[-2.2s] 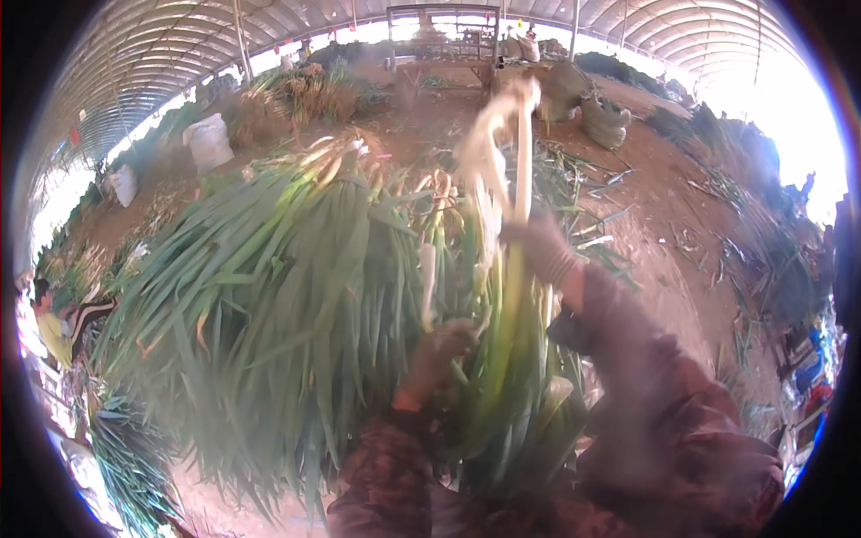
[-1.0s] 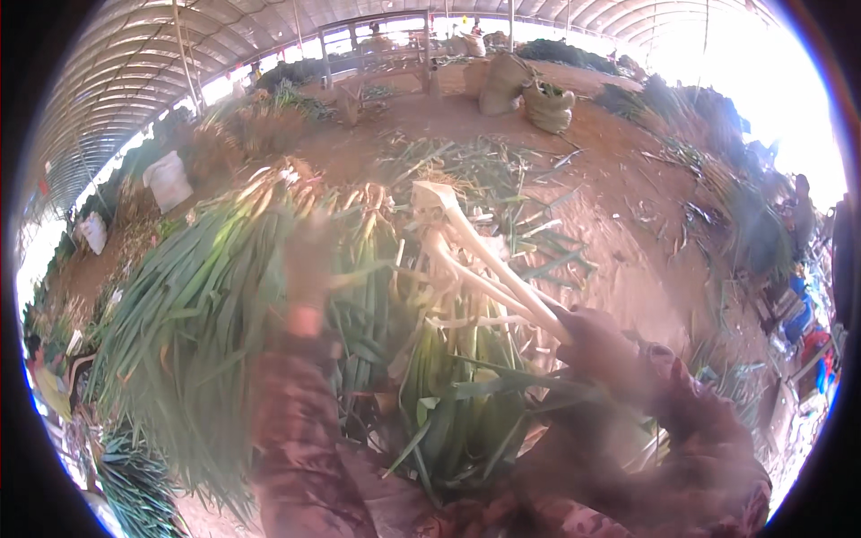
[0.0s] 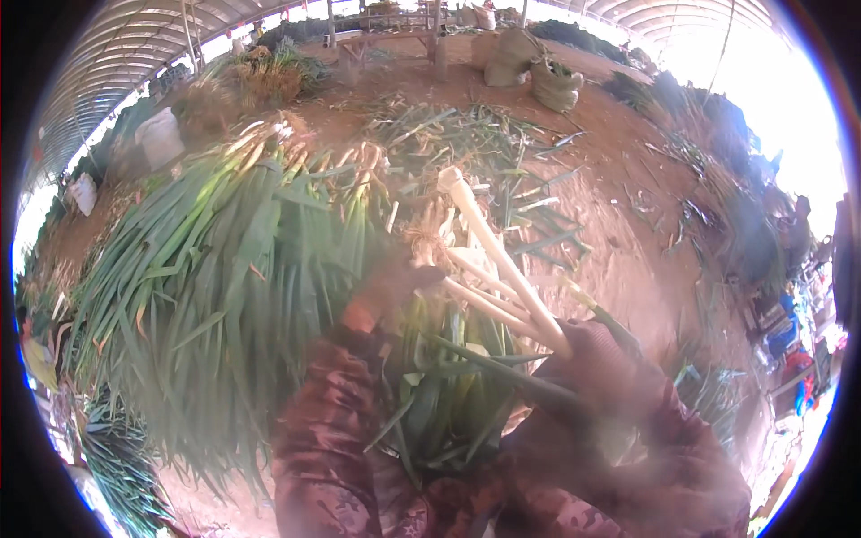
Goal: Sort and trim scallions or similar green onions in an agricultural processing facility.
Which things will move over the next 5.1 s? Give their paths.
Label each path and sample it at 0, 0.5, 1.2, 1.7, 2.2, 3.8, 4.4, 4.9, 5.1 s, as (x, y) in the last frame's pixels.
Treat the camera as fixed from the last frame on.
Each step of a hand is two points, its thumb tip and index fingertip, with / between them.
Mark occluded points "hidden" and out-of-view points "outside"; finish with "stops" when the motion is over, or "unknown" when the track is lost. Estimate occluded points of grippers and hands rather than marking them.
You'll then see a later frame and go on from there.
small bunch of scallions: (565, 352) (577, 358) (583, 353) (597, 368) (622, 340) (571, 348) (578, 339) (611, 296) (573, 301)
pair of long scallions: hidden hidden hidden hidden hidden hidden hidden (466, 285) (164, 366)
left hand: (438, 274)/(431, 256) (399, 258)/(402, 253) (404, 261)/(400, 263) (342, 240)/(345, 243) (445, 359)/(453, 347) (525, 274)/(531, 273) (512, 278)/(527, 273) (223, 215)/(229, 222) unknown
right hand: (554, 365)/(540, 333) (564, 366)/(548, 340) (580, 357)/(569, 328) (592, 366)/(571, 340) (617, 338)/(596, 302) (564, 354)/(558, 327) (573, 344)/(576, 319) (591, 306)/(591, 295) (564, 313)/(561, 306)

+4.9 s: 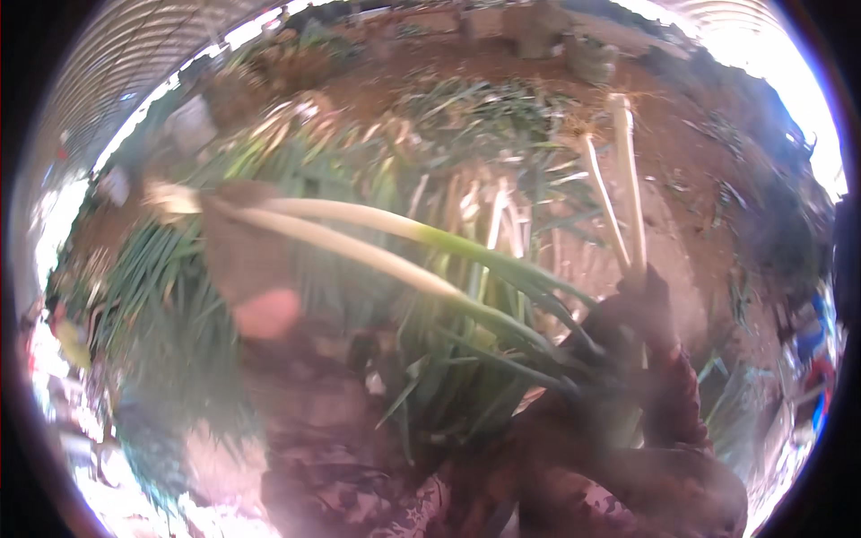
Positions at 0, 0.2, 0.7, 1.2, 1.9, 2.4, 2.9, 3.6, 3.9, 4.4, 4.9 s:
small bunch of scallions: (636, 280) (597, 282) (525, 279) (534, 285) (495, 256) (457, 228) (511, 216) (686, 401) hidden hidden hidden
pair of long scallions: (437, 262) (173, 336) hidden outside outside hidden hidden hidden hidden hidden hidden
thick bunch of scallions: hidden hidden hidden hidden hidden hidden hidden (427, 269) (413, 262) (411, 275) (404, 276)
left hand: (226, 196)/(235, 202) (52, 364)/(51, 364) unknown
right hand: (614, 289)/(615, 277) (586, 295)/(584, 286) (526, 289)/(523, 277) (531, 289)/(530, 276) (533, 391)/(529, 380) (502, 270)/(508, 236) (587, 284)/(582, 268) (686, 395)/(690, 390) (567, 284)/(559, 272) (420, 257)/(420, 250) (426, 242)/(424, 246)

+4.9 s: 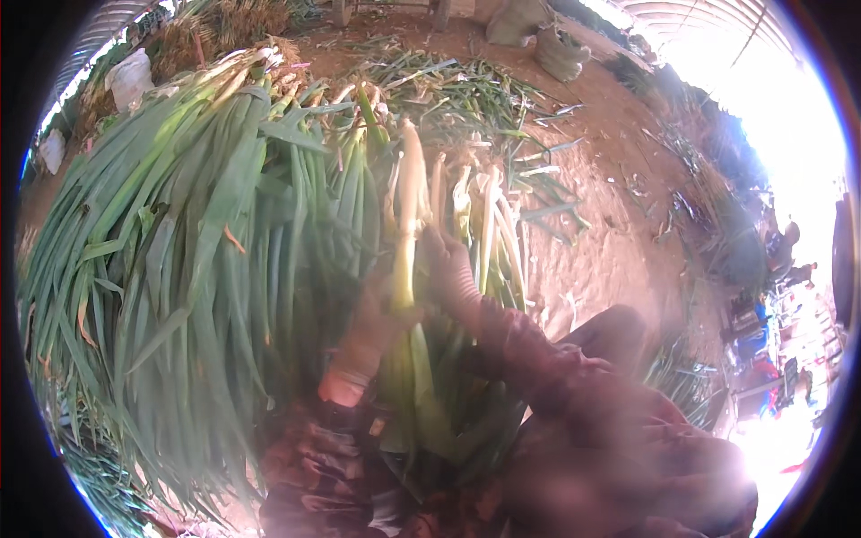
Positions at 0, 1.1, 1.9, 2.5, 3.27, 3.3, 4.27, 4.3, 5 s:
thick bunch of scallions: (404, 276) (375, 301) (365, 287) (351, 292) (362, 286) (362, 286) (373, 292) (376, 288) (383, 300)
left hand: (428, 312)/(407, 260) (392, 312)/(380, 292) (379, 297)/(373, 279) (368, 304)/(362, 277) (375, 296)/(368, 269) (376, 296)/(369, 270) (389, 302)/(380, 276) (390, 301)/(382, 275) (396, 310)/(396, 281)
right hand: (426, 234)/(419, 237) (437, 284)/(458, 271) (452, 211)/(455, 220) (417, 257)/(415, 250) (403, 293)/(412, 287) (408, 285)/(414, 281) (412, 246)/(408, 250) (413, 248)/(411, 252) (412, 270)/(422, 269)

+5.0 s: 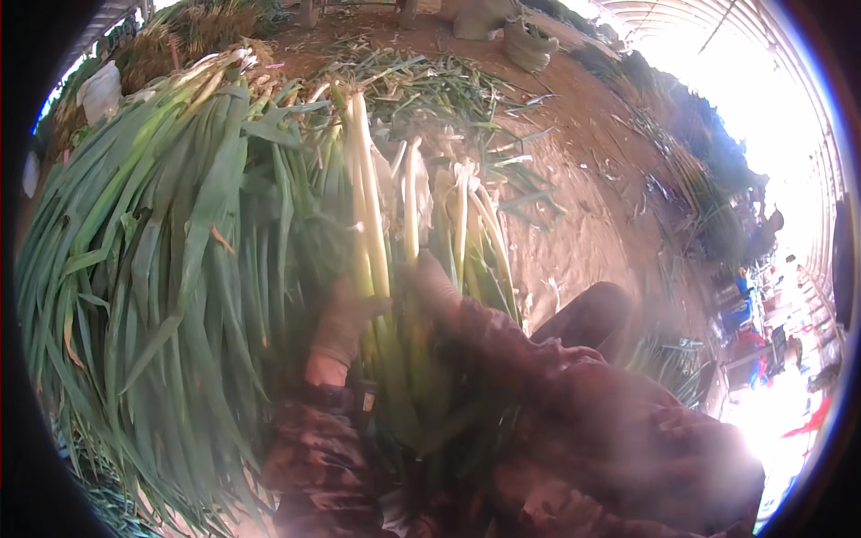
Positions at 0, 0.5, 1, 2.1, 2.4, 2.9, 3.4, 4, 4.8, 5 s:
thick bunch of scallions: (375, 293) (386, 289) (385, 282) (380, 266) (371, 261) (390, 259) (459, 233) (621, 171) (633, 337) (633, 329)
left hand: (390, 302)/(387, 273) (393, 297)/(391, 275) (389, 288)/(390, 267) (376, 280)/(370, 255) (375, 270)/(380, 255) (403, 274)/(398, 251) (462, 318)/(463, 285) (452, 204)/(349, 139) (244, 98)/(248, 98) (437, 186)/(438, 163)
right hand: (401, 262)/(410, 261) (452, 260)/(461, 262) (460, 231)/(471, 220) (425, 222)/(427, 214) (476, 135)/(475, 119) (413, 248)/(422, 220) (451, 233)/(447, 209) (599, 205)/(583, 122) (617, 362)/(619, 317) (625, 344)/(617, 305)

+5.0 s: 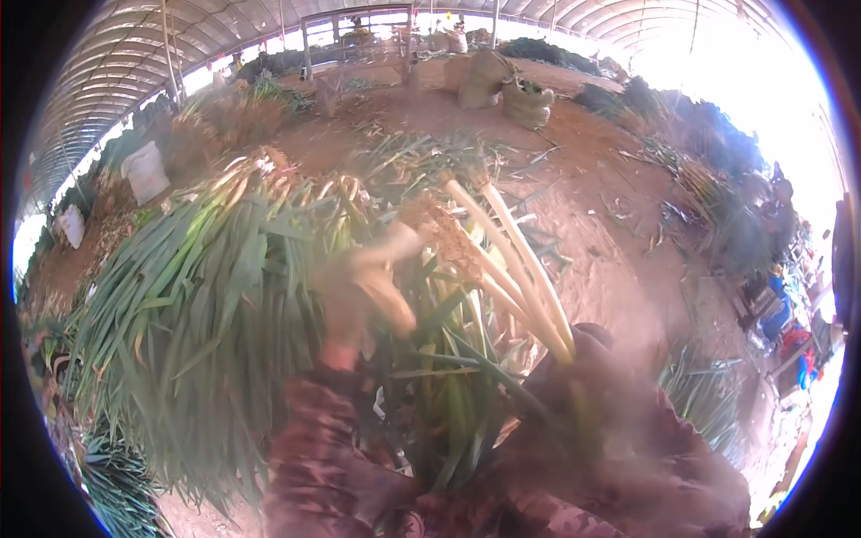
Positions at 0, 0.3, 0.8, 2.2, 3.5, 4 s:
thick bunch of scallions: (565, 356) (545, 367) (558, 370) (597, 362) (552, 368) (599, 206)
left hand: (362, 263)/(364, 247) (436, 264)/(406, 240) (402, 260)/(399, 246) (427, 245)/(424, 211) (396, 280)/(399, 259) (338, 248)/(326, 209)
right hand: (557, 371)/(546, 336) (539, 390)/(528, 343) (545, 388)/(539, 362) (598, 359)/(592, 333) (581, 365)/(580, 343) (608, 219)/(574, 191)

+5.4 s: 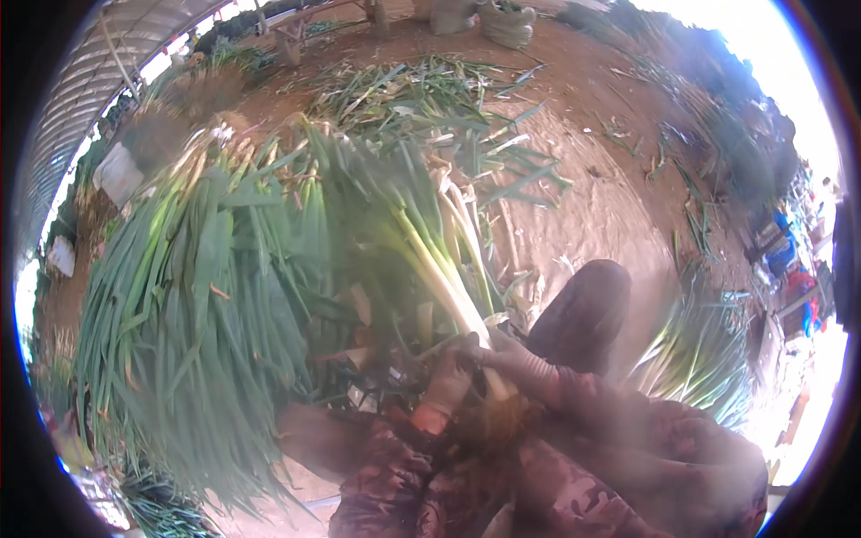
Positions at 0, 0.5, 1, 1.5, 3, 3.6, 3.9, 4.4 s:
thick bunch of scallions: (420, 256) (483, 260) (701, 339) (676, 356) (676, 356) (676, 356) (676, 356) hidden
few slender scallions: (474, 256) hidden hidden hidden (467, 270) (479, 260) (487, 239) (476, 201)
scallion with loose skin: hidden hidden hidden hidden (419, 271) (419, 271) (400, 265) (408, 251)
left hand: (472, 350)/(469, 342) (440, 250)/(451, 251) (611, 209)/(604, 180) (396, 294)/(409, 276) (413, 296)/(406, 290) (402, 272)/(389, 262) (400, 268)/(392, 269) (426, 260)/(413, 246)
right hand: (466, 355)/(462, 349) (539, 371)/(543, 325) (648, 400)/(666, 399) (638, 407)/(649, 413) (465, 279)/(481, 271) (472, 261)/(483, 253) (474, 244)/(479, 239) (457, 191)/(466, 194)

